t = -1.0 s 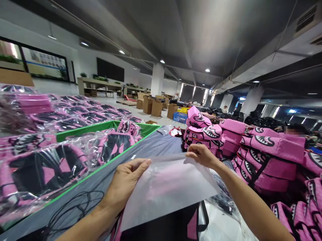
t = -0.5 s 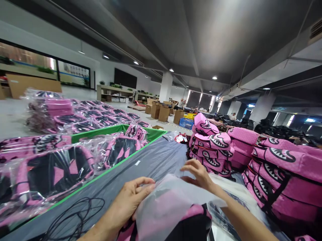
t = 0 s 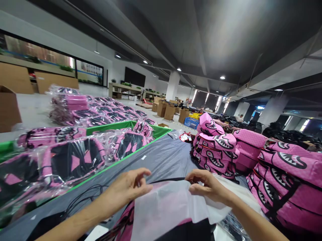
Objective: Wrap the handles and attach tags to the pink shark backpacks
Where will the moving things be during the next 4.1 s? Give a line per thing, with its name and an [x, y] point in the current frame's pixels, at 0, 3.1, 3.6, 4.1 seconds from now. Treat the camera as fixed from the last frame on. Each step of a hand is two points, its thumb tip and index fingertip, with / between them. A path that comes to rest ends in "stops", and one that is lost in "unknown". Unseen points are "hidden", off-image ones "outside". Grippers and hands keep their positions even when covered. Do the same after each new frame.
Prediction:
pink shark backpack: [169, 229] outside outside outside
large translucent wrapping sheet: [174, 208] outside outside [188, 240]
right hand: [188, 190]/[186, 187] outside outside outside

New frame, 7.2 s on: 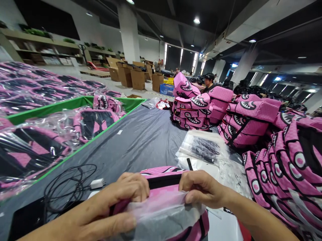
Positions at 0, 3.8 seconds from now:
pink shark backpack: [164, 201] [154, 188]
large translucent wrapping sheet: [161, 214] [163, 147]
left hand: [135, 210]/[132, 212] [159, 151]/[162, 132]
right hand: [184, 208]/[189, 200] [160, 151]/[160, 135]

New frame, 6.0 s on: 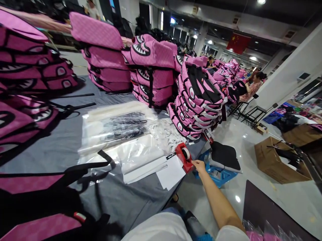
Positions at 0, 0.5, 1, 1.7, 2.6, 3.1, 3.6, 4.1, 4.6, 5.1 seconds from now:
right hand: [190, 160]/[190, 162] [183, 168]/[184, 175] unknown

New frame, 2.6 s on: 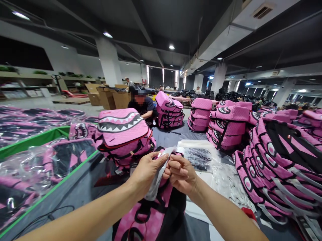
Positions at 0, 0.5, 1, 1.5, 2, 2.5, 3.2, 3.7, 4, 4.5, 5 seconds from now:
pink shark backpack: [151, 211] [158, 202] [145, 198] [154, 186] [153, 180] stops
large translucent wrapping sheet: [158, 173] [167, 155] [147, 155] stops
small translucent wrapping sheet: outside outside outside outside outside outside [212, 234] [189, 240] [178, 227] [164, 221] [160, 224]
black and red hang tags: hidden hidden [154, 225] [154, 225] [154, 225] [154, 225] [154, 225] [154, 225] outside [151, 219] [137, 219]
left hand: [171, 154]/[168, 153] [167, 160]/[168, 148] [145, 152]/[150, 146] [142, 167]/[141, 158] unknown
right hand: [169, 155]/[179, 167] [179, 193]/[173, 175] [165, 199]/[165, 176] [170, 176]/[170, 160] outside [221, 230]/[221, 235] [208, 208]/[209, 218] [194, 211]/[190, 217] [173, 210]/[170, 221] [164, 179]/[168, 186] [163, 179]/[168, 186]

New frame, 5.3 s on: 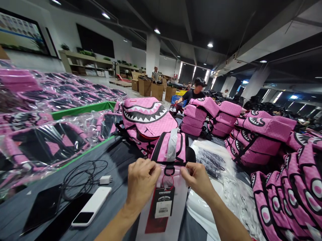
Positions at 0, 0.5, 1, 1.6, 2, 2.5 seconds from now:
small translucent wrapping sheet: [164, 211] [171, 198] [166, 191] [164, 190] [164, 194] [169, 196]
left hand: [157, 165]/[156, 177] [162, 161]/[160, 171] [162, 167]/[157, 175] [159, 170]/[159, 173] [159, 169]/[164, 171] [162, 176]/[167, 170]
right hand: [181, 169]/[190, 180] [169, 162]/[180, 170] [164, 168]/[164, 172] [175, 169]/[169, 169] [167, 170]/[163, 167] [170, 163]/[176, 169]

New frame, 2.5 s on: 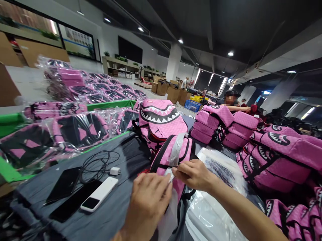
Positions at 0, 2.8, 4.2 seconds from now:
small translucent wrapping sheet: [170, 208] [175, 196] [168, 216]
left hand: [165, 184]/[171, 178] [184, 187]/[175, 190] [174, 184]/[177, 190]
right hand: [175, 171]/[180, 178] [186, 187]/[187, 191] [177, 186]/[178, 183]

